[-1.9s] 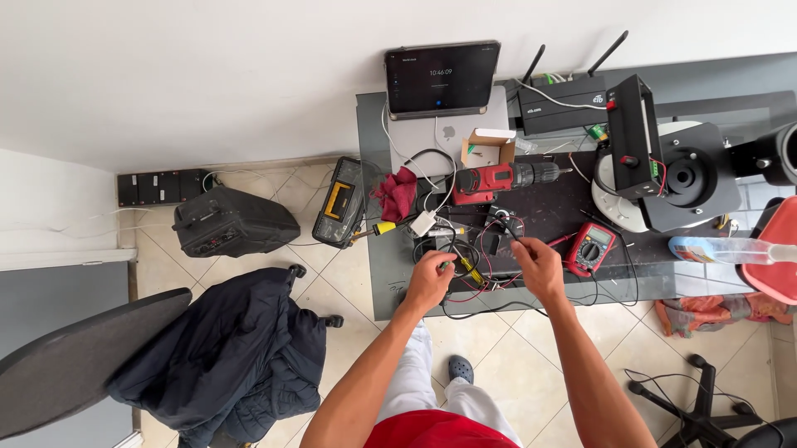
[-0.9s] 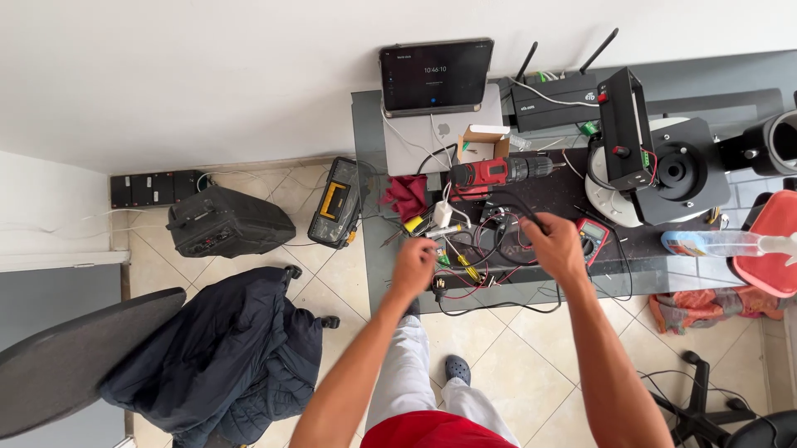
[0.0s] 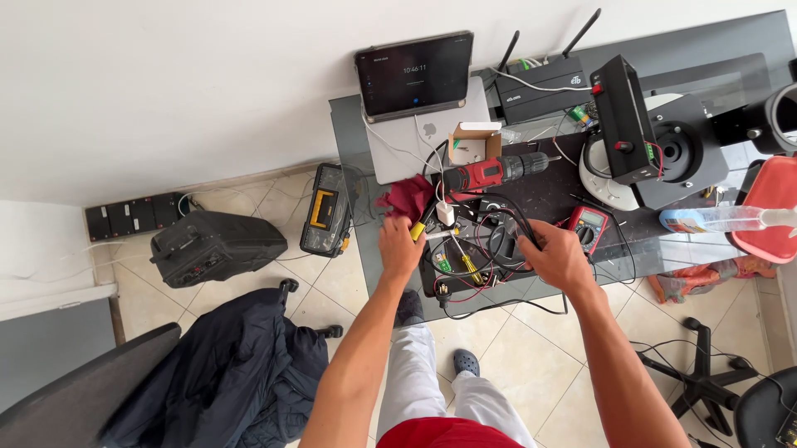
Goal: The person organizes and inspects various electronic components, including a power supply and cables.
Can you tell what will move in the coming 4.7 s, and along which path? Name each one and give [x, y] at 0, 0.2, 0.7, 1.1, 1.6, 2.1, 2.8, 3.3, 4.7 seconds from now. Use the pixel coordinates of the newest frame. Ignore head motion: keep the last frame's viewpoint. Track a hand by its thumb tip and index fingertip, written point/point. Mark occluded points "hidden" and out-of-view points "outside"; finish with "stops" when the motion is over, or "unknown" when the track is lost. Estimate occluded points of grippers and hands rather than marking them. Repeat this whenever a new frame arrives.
thick black cable: [511, 209] [512, 213] [534, 215] [525, 226] [478, 230] [475, 227] [475, 236] [513, 245] [713, 279]
yellow and black soldering iron: [417, 230] [422, 240] [433, 283] [438, 314] [428, 297] [423, 282] [411, 270] [408, 266] hidden
dark red cloth: [407, 197] [407, 197] [411, 244] [381, 282] [367, 259] stops
left hand: [424, 236]/[406, 221] [423, 247]/[409, 234] [423, 256]/[415, 262] [416, 270]/[412, 279] [417, 274]/[413, 283] [416, 276]/[415, 284] [415, 271]/[413, 276] [418, 280]/[403, 264] [640, 318]/[620, 319]
right hand: [521, 239]/[520, 229] [523, 239]/[526, 235] [553, 232]/[557, 218] [557, 249]/[552, 226] [483, 239]/[487, 223] [458, 239]/[463, 227] [473, 213]/[472, 208] [518, 205]/[522, 212] outside/[778, 293]

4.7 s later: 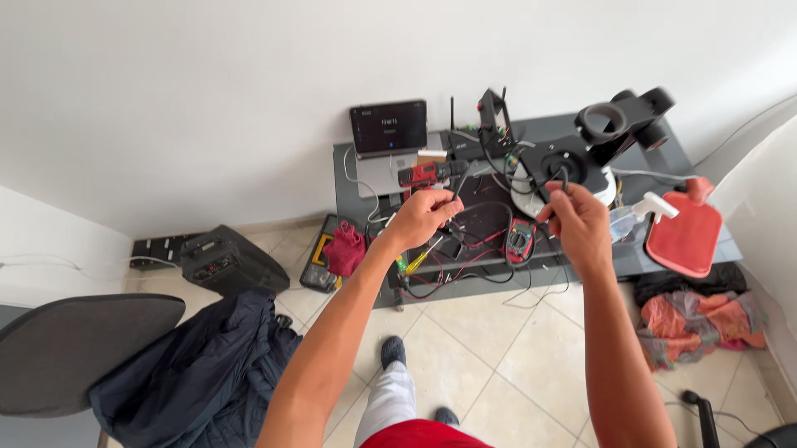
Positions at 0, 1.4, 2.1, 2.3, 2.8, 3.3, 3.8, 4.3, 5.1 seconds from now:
thick black cable: [498, 177] [503, 366] outside outside outside outside outside outside outside
left hand: [460, 208]/[455, 217] [459, 349]/[464, 343] outside outside outside outside outside outside outside
right hand: [557, 193]/[546, 189] outside outside outside outside outside outside outside outside

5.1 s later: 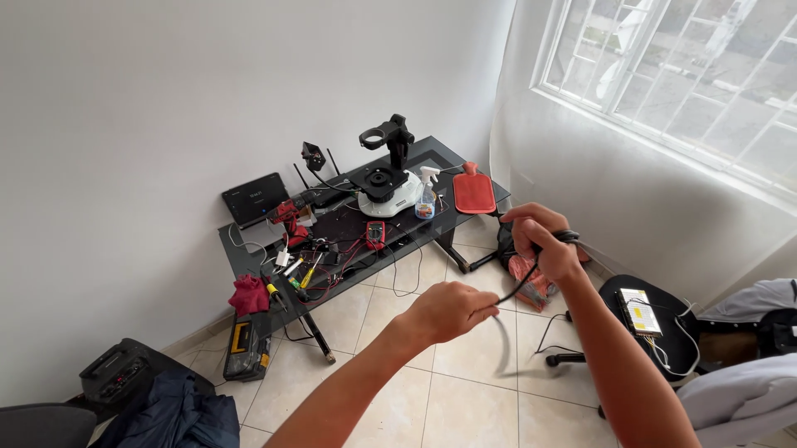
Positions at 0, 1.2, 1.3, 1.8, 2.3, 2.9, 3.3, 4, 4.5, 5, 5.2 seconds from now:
thick black cable: [533, 268] [534, 276] [520, 289] [520, 320] [523, 295] [466, 280] [455, 298] [473, 228] [463, 295] [459, 287] [459, 272]
left hand: [497, 308]/[491, 302] [494, 326]/[483, 319] [498, 325]/[481, 317] [504, 298]/[504, 306] [500, 295]/[511, 309] [463, 269]/[452, 264] [456, 270]/[450, 275] [479, 294]/[466, 292] [454, 276]/[447, 270] [444, 266]/[459, 273] [450, 265]/[467, 275]
right hand: [530, 221]/[510, 220] [559, 233]/[511, 211] [527, 262]/[480, 264] [539, 345]/[549, 364] [540, 339]/[551, 360] [479, 284]/[475, 286] [470, 275]/[482, 285] [495, 207]/[499, 227] [481, 272]/[496, 288] [494, 264]/[485, 291] [497, 253]/[477, 274]

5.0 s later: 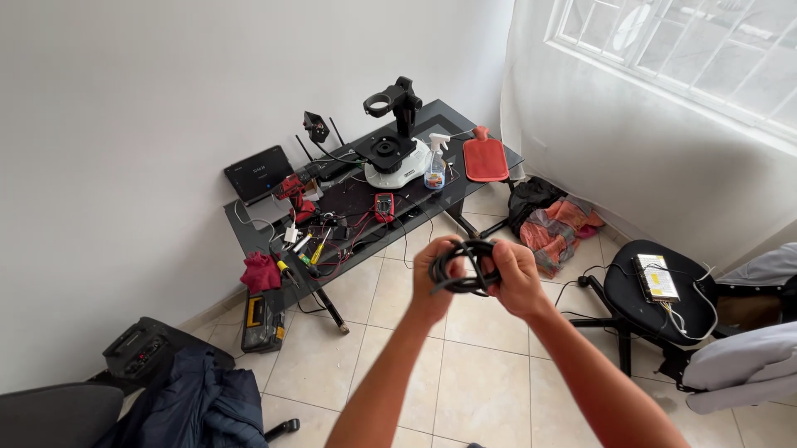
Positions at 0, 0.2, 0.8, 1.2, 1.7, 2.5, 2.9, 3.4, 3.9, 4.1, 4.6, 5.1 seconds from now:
thick black cable: [467, 268] [468, 252] [476, 249] [472, 249] [468, 268] [468, 255] [468, 251] [475, 250] [488, 242] [487, 245] [491, 243] [474, 247]
left hand: [451, 246]/[467, 252] [458, 245]/[475, 255] [478, 269]/[499, 279] [472, 273]/[473, 271] [432, 244]/[433, 245] [440, 252]/[446, 253] [481, 292]/[489, 313] [482, 291]/[480, 287] [488, 303]/[494, 281] [489, 282]/[490, 280] [481, 264]/[477, 285] [472, 268]/[461, 286]
right hand: [504, 243]/[494, 270] [508, 232]/[486, 253] [513, 234]/[506, 253] [508, 238]/[503, 253] [506, 246]/[496, 273] [511, 233]/[498, 262] [502, 233]/[497, 251] [503, 239]/[507, 253] [528, 232]/[518, 249] [527, 239]/[520, 249] [529, 232]/[526, 241] [493, 246]/[504, 245]

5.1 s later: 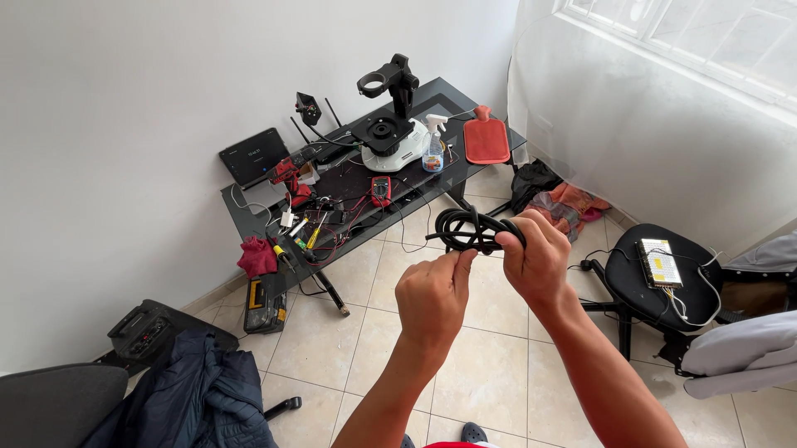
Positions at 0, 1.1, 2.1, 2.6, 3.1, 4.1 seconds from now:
thick black cable: [474, 230] [490, 265] [508, 228] [600, 197] [731, 151] [686, 205]
left hand: [473, 252]/[461, 270] [482, 309]/[449, 242] [483, 248]/[477, 225] [546, 241]/[537, 219] [639, 245]/[630, 188] [641, 246]/[633, 231]
right hand: [495, 229]/[507, 228] [549, 252]/[519, 267] [510, 244]/[523, 249] [577, 232]/[590, 207] [663, 224]/[670, 215] [660, 251]/[665, 257]

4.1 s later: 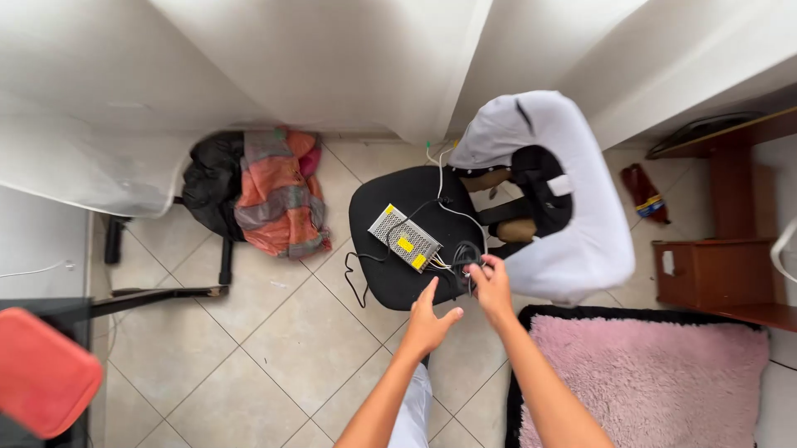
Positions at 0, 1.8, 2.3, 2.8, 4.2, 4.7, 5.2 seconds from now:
thick black cable: [467, 264] hidden [532, 355] hidden hidden hidden hidden
left hand: [460, 311]/[435, 278] outside outside outside outside outside outside

